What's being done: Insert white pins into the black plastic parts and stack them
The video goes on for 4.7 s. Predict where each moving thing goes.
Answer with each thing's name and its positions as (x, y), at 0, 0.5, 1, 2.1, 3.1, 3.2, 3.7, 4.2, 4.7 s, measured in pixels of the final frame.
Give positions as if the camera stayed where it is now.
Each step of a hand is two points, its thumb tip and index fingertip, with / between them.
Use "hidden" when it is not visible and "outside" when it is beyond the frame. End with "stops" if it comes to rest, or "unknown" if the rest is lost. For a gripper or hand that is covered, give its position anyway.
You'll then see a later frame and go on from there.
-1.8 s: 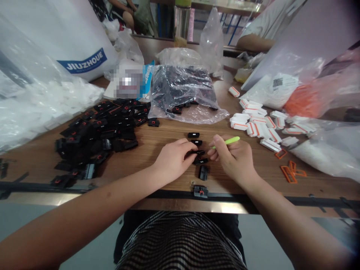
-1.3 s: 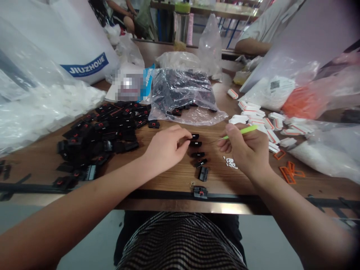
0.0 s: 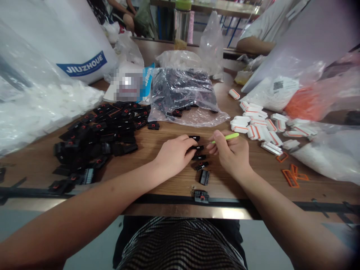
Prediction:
lime-green pick tool: (228, 137) (233, 138) (232, 138) (233, 143) (225, 152) (227, 149) (235, 140) (230, 138) (237, 138)
right hand: (217, 131)/(210, 142) (220, 131)/(212, 142) (219, 132)/(212, 142) (217, 138)/(212, 148) (210, 147)/(210, 157) (210, 145)/(209, 154) (221, 134)/(213, 144) (218, 131)/(212, 143) (224, 131)/(216, 142)

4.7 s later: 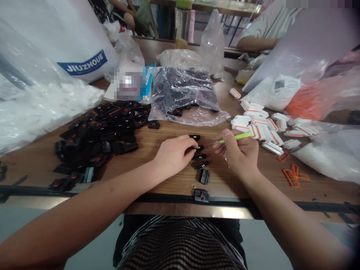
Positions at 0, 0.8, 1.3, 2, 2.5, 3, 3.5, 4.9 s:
lime-green pick tool: (238, 137) (235, 137) (231, 137) (230, 136) (241, 131) (229, 126) stops
left hand: (194, 151)/(198, 150) (193, 151)/(197, 150) (193, 151)/(197, 151) (193, 151)/(196, 149) (195, 151)/(198, 148) (193, 140)/(196, 136) stops
right hand: (225, 130)/(217, 141) (222, 131)/(215, 141) (218, 131)/(212, 143) (217, 130)/(212, 142) (229, 122)/(221, 134) (218, 117)/(211, 129) (215, 119)/(209, 130) (215, 122)/(210, 131)

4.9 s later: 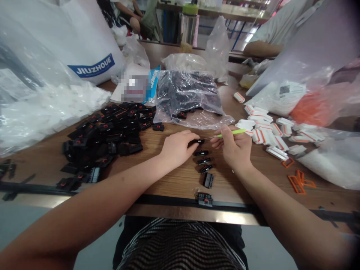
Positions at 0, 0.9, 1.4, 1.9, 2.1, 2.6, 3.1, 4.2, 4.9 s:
lime-green pick tool: (233, 132) (227, 131) (232, 132) (233, 133) (232, 133) (240, 130) (337, 145) hidden hidden
left hand: (197, 144)/(199, 141) (197, 144)/(199, 141) (197, 144)/(199, 141) (197, 144)/(199, 140) (197, 143)/(199, 141) (196, 144)/(199, 141) (229, 205)/(221, 165) (135, 133)/(138, 130) (127, 136)/(129, 130)
right hand: (220, 126)/(214, 135) (214, 125)/(211, 136) (221, 124)/(216, 135) (222, 124)/(215, 135) (220, 125)/(215, 135) (228, 121)/(221, 133) (308, 134)/(294, 143) (284, 138)/(290, 131) (183, 110)/(176, 103)

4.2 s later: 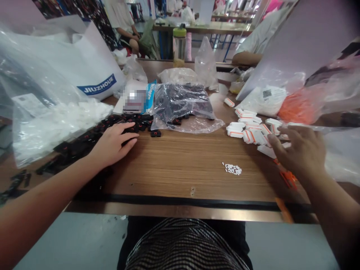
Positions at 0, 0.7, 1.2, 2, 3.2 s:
handful of black plastic parts: hidden hidden (165, 113) (185, 125) (204, 130)
left hand: (134, 140)/(137, 138) (127, 143)/(130, 138) (120, 165)/(122, 154) (161, 131)/(164, 128) (196, 162)/(200, 160)
right hand: (270, 137)/(276, 130) (178, 118)/(171, 111) (163, 118)/(163, 110) (184, 129)/(180, 124) (240, 165)/(237, 168)

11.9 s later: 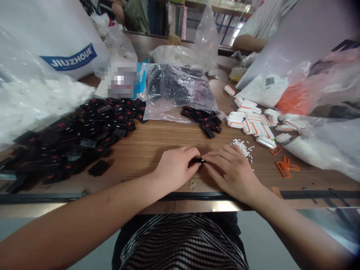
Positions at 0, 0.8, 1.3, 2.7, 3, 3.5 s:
right hand: (207, 164)/(202, 161) (252, 146)/(252, 148) (246, 145)/(248, 147) (201, 159)/(204, 163) (202, 160)/(202, 165) (205, 163)/(203, 165)

